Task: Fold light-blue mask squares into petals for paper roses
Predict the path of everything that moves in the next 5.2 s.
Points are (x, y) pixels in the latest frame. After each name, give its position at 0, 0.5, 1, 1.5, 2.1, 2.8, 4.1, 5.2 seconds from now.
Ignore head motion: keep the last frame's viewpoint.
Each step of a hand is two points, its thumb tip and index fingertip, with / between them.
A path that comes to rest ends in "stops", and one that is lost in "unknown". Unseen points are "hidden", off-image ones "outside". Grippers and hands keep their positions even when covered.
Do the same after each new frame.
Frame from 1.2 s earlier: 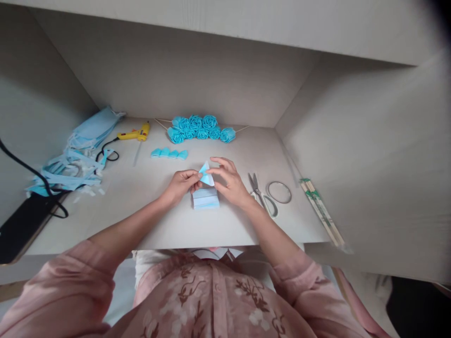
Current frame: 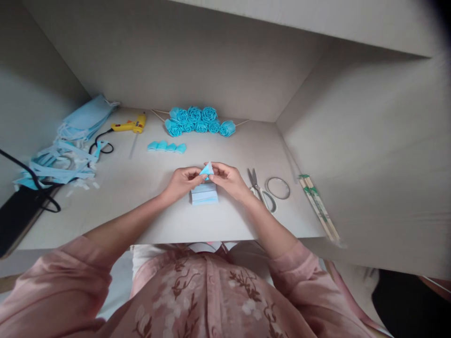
light-blue mask square petal: (207, 170) (207, 177) (208, 180) (208, 180) (204, 173) (205, 174) (203, 172) (200, 171)
right hand: (208, 177)/(204, 166) (207, 177)/(207, 175) (210, 175)/(203, 176) (211, 174)/(202, 176) (216, 167)/(209, 156) (210, 174)/(206, 162) (216, 167)/(214, 157) (280, 200)/(277, 197)

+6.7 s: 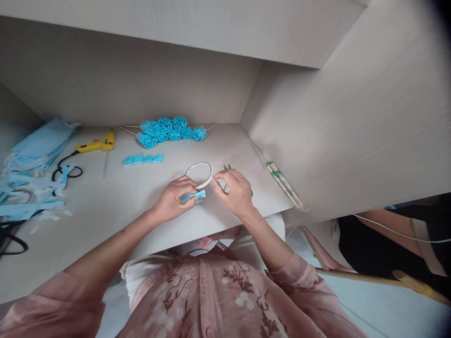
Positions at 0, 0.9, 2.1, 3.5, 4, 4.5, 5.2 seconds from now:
light-blue mask square petal: (197, 195) (188, 184) (194, 189) (196, 193) (192, 185) (194, 189) (195, 192)
thin white tape roll: (199, 175) (190, 169) (195, 172) (197, 175) (194, 174) (195, 173) (198, 175)
white-handled scissors: (228, 169) (232, 182) (218, 179) (217, 180) (224, 178) (222, 181) (222, 182)
left hand: (198, 195)/(197, 198) (190, 184)/(186, 188) (195, 189)/(192, 193) (197, 192)/(193, 196) (192, 186)/(188, 191) (195, 190)/(192, 194) (196, 194)/(195, 196)
right hand: (216, 182)/(213, 181) (236, 190)/(236, 179) (213, 188)/(217, 174) (211, 190)/(214, 176) (217, 187)/(215, 178) (217, 192)/(218, 176) (218, 191)/(218, 185)

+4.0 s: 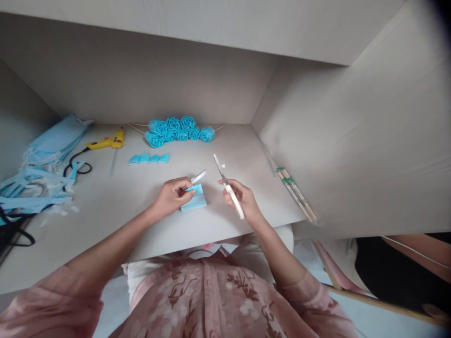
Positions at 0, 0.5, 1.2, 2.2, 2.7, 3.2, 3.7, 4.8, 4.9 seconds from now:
light-blue mask square petal: (195, 190) (197, 194) (197, 198) (188, 186) (188, 193) (187, 179) (188, 179) (191, 187) (191, 188)
thin white tape roll: (198, 177) (199, 177) (202, 179) (198, 172) (207, 191) (252, 174) stops
white-handled scissors: (228, 187) (226, 189) (227, 190) (236, 196) (230, 201) stops
left hand: (195, 191)/(191, 196) (197, 195)/(194, 199) (198, 200)/(197, 202) (191, 187)/(187, 191) (190, 193)/(190, 197) (189, 181)/(186, 184) (191, 181)/(187, 185) (194, 188)/(190, 192) (195, 189)/(191, 192)
right hand: (221, 194)/(219, 183) (221, 199)/(224, 181) (222, 198)/(223, 191) (239, 204)/(236, 190) (226, 187)/(218, 195) (236, 187)/(232, 185) (225, 188)/(222, 189) (202, 186)/(195, 187) (202, 185)/(195, 187)

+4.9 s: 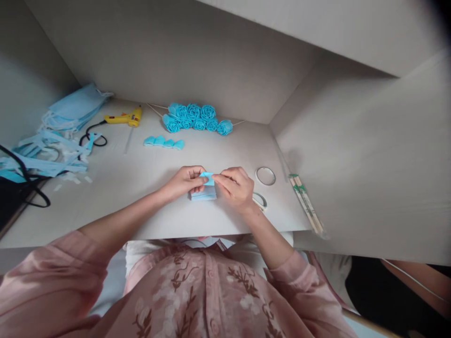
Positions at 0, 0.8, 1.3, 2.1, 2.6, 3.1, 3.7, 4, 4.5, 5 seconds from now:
light-blue mask square petal: (207, 178) (206, 178) (208, 172) (205, 167) (206, 169) (209, 174) (209, 178) (208, 177) (207, 170) (204, 161)
left hand: (210, 180)/(205, 183) (210, 180)/(203, 183) (211, 177)/(205, 179) (208, 172)/(204, 175) (208, 172)/(201, 181) (211, 177)/(204, 186) (212, 180)/(204, 188) (211, 178)/(204, 186) (208, 171)/(202, 180) (204, 165)/(198, 170)
right hand: (219, 178)/(211, 178) (217, 175)/(210, 162) (211, 176)/(208, 162) (237, 186)/(233, 185) (236, 184)/(234, 185) (230, 180)/(223, 180) (220, 180)/(212, 179) (219, 182)/(209, 178) (209, 170)/(206, 156) (208, 156)/(203, 146)

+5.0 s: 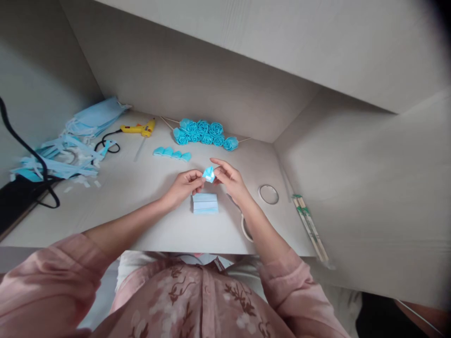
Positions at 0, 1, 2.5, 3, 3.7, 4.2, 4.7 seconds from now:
light-blue mask square petal: (209, 175) (210, 176) (208, 174) (194, 156) (194, 158) (194, 159) (191, 156)
white-handled scissors: (244, 217) (244, 217) (244, 217) (246, 216) (249, 215) (256, 214) (258, 213)
left hand: (209, 179)/(203, 183) (208, 179)/(204, 183) (206, 174)/(203, 175) (185, 160)/(187, 158) (197, 169)/(202, 168) (197, 160)/(201, 154) (261, 191)/(262, 197)
right hand: (214, 170)/(209, 160) (212, 179)/(210, 164) (213, 176)/(212, 168) (201, 162)/(198, 163) (249, 225)/(243, 212) (255, 224)/(251, 211) (254, 223)/(251, 210)

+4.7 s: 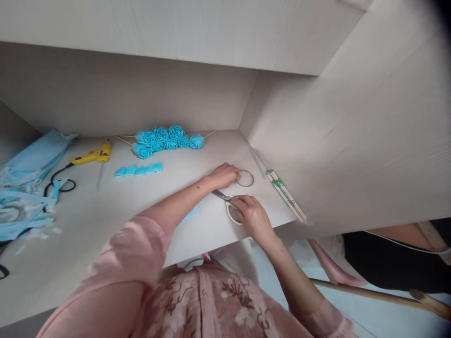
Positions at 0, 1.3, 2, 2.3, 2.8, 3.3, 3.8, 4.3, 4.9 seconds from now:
thin white tape roll: (244, 177) (187, 176) (199, 181) (202, 182) (193, 176) (196, 180) (201, 182) (205, 185) (192, 178)
white-handled scissors: (230, 202) (201, 218) (196, 208) (199, 210) (188, 233) (200, 219) (201, 211) (205, 214) (207, 217)
left hand: (235, 178)/(239, 183) (171, 168)/(180, 182) (187, 188)/(194, 190) (190, 189)/(193, 193) (187, 182)/(189, 190) (182, 180)/(192, 193) (190, 190)/(198, 198) (193, 193)/(195, 200) (183, 178)/(186, 194)
right hand: (236, 210)/(231, 198) (222, 213)/(199, 208) (211, 200)/(192, 203) (211, 203)/(196, 207) (204, 233)/(187, 227) (213, 213)/(198, 216) (212, 203)/(197, 207) (215, 207)/(200, 214) (218, 213)/(202, 215)

